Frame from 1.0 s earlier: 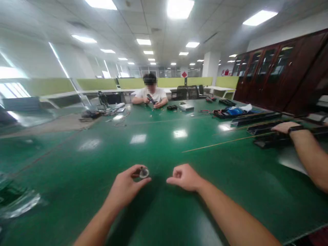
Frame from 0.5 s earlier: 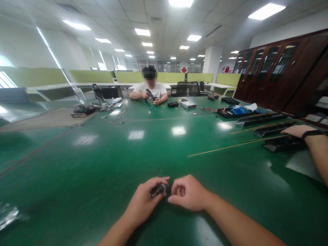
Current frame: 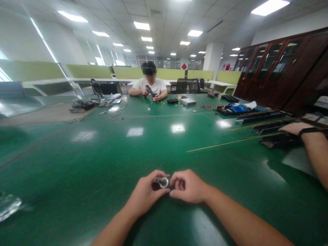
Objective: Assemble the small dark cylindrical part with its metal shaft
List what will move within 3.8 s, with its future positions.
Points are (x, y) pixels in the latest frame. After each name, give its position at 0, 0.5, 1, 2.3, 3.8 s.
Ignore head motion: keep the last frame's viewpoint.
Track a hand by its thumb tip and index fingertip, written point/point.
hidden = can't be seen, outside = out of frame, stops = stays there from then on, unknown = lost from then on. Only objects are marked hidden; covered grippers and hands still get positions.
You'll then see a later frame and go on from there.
small dark cylindrical part with metal shaft: (163, 182) (164, 183) (165, 179) (167, 178) (166, 177)
left hand: (168, 189)/(168, 179) (168, 188)/(169, 179) (168, 184)/(170, 174) stops
right hand: (171, 197)/(171, 190) (171, 198)/(171, 189) (168, 187)/(172, 187) (173, 183)/(171, 177) (174, 180)/(173, 178)

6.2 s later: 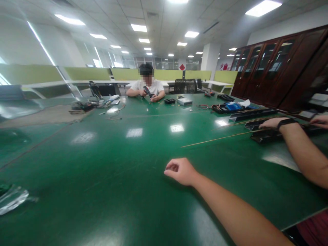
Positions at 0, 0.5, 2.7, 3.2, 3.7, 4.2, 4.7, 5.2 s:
small dark cylindrical part with metal shaft: hidden hidden hidden hidden (104, 168) (150, 171) (154, 173) (154, 175)
right hand: (165, 173)/(166, 171) (163, 179)/(165, 177) (162, 193)/(163, 186) (162, 193)/(163, 186) (162, 191)/(164, 185) (162, 186)/(165, 182) stops

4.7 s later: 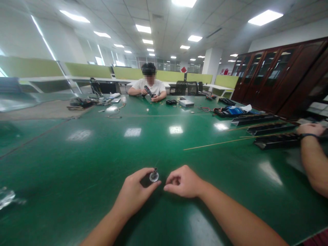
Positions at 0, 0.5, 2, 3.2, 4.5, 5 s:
small dark cylindrical part with metal shaft: (154, 176) (155, 179) (160, 181) stops
left hand: (158, 182)/(156, 172) (158, 183)/(158, 176) (159, 186)/(161, 178) stops
right hand: (164, 191)/(166, 187) (164, 192)/(166, 188) (166, 189)/(164, 180) (167, 186)/(165, 182) stops

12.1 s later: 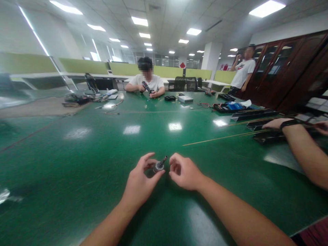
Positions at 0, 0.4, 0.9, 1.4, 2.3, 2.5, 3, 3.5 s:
small dark cylindrical part with metal shaft: (159, 166) (162, 167) (163, 169) (163, 169) (162, 168) (162, 167) (160, 167) (149, 157)
left hand: (162, 169)/(155, 155) (162, 171)/(163, 163) (164, 173)/(164, 166) (164, 173)/(164, 165) (162, 172)/(163, 164) (162, 172)/(162, 164) (161, 171)/(161, 162) (153, 161)/(149, 155)
right hand: (172, 175)/(170, 167) (171, 173)/(168, 160) (168, 173)/(166, 169) (169, 172)/(166, 170) (169, 170)/(168, 169) (170, 170)/(168, 168) (170, 169)/(170, 167) (172, 163)/(173, 162)

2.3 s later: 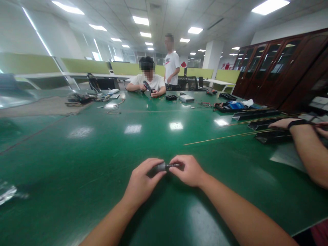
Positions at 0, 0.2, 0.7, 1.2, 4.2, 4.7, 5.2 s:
small dark cylindrical part with metal shaft: (163, 167) (163, 166) (161, 165) (151, 156) hidden hidden hidden
left hand: (164, 171)/(164, 163) (164, 171)/(164, 163) (163, 169)/(162, 161) (155, 159)/(151, 154) unknown
right hand: (171, 169)/(169, 168) (171, 169)/(169, 167) (171, 167)/(171, 166) (173, 162)/(174, 161) (165, 178)/(165, 176) (165, 175)/(164, 174) (167, 176)/(169, 176)

